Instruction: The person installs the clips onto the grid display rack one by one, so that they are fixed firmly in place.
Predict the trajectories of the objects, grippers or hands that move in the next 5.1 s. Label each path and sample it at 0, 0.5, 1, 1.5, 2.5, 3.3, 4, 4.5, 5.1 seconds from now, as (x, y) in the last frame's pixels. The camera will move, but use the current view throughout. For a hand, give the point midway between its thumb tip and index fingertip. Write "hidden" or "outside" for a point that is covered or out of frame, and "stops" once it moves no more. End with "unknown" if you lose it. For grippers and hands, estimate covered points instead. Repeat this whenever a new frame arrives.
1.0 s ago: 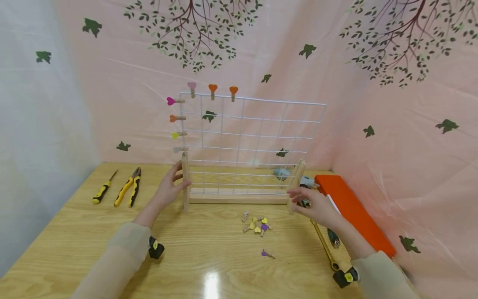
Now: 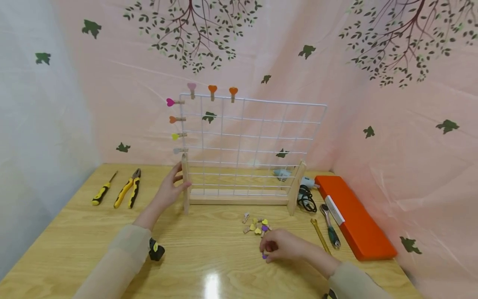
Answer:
purple heart clip: (266, 256) (262, 245) (269, 173) (267, 98) (256, 95) stops
yellow heart clip: (249, 228) (249, 228) (249, 228) (249, 228) (249, 228) (249, 228) (249, 229) (254, 209) (283, 127)
right hand: (264, 257) (260, 245) (266, 174) (270, 94) (257, 89) (243, 210) (251, 228) (254, 210) (283, 122)

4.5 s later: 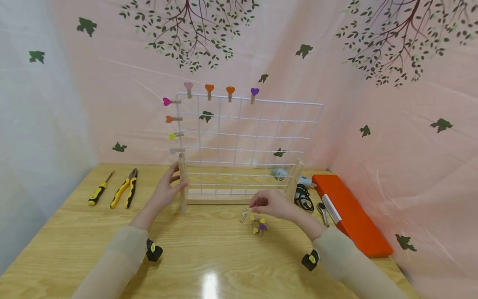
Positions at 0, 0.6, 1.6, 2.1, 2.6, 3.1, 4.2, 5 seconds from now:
yellow heart clip: (252, 208) (281, 126) (274, 97) stops
pale grey heart clip: (243, 217) (243, 217) (243, 217) (243, 217) (243, 217) (243, 217) (263, 176) (301, 94)
right hand: (251, 209) (280, 121) (277, 88) (250, 162) (242, 211) (242, 217) (262, 172) (304, 86)

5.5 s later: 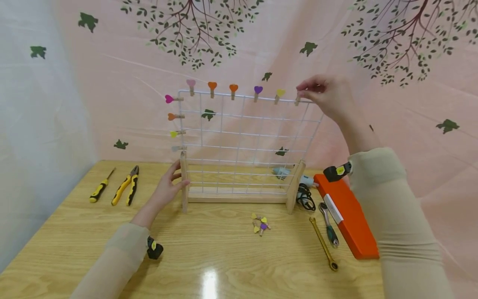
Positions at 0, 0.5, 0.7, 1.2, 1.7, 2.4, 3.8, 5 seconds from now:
yellow heart clip: (255, 217) (255, 217) (255, 217) (255, 217) (253, 216) (257, 203) (322, 96) (320, 98)
right hand: (299, 91) (290, 117) (275, 151) (256, 210) (251, 218) (255, 205) (326, 88) (288, 147)

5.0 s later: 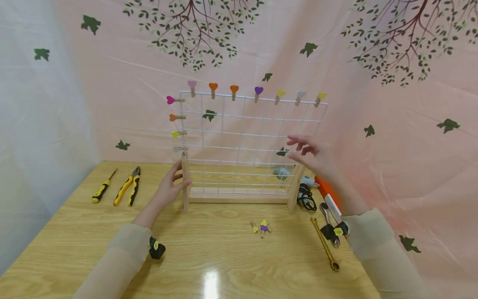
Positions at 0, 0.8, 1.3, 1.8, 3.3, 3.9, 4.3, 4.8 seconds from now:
yellow heart clip: (255, 228) (255, 228) (254, 225) (252, 223) (333, 120) (327, 118) stops
right hand: (288, 147) (254, 223) (251, 224) (251, 222) (339, 120) (332, 117) (336, 118) (284, 176)

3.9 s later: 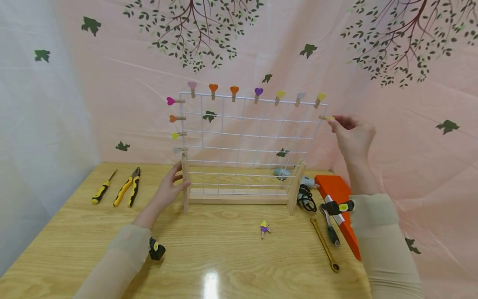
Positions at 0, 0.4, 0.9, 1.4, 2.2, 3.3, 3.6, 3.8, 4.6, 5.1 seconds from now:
yellow heart clip: (265, 224) (265, 224) (265, 224) (265, 224) (265, 223) (318, 143) (321, 139) stops
right hand: (332, 117) (336, 119) (284, 177) (264, 215) (265, 221) (324, 143) (326, 139) (327, 137) (324, 137) (281, 184)

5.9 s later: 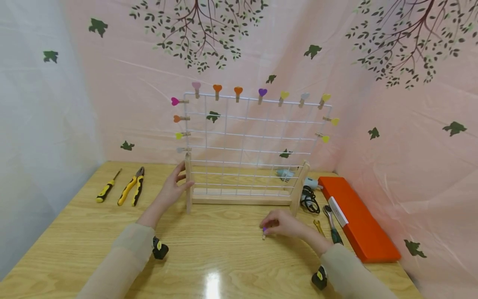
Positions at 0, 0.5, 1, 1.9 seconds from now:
purple heart clip: (264, 233) (263, 234) (274, 208) (317, 155)
right hand: (263, 229) (265, 230) (273, 208) (321, 156)

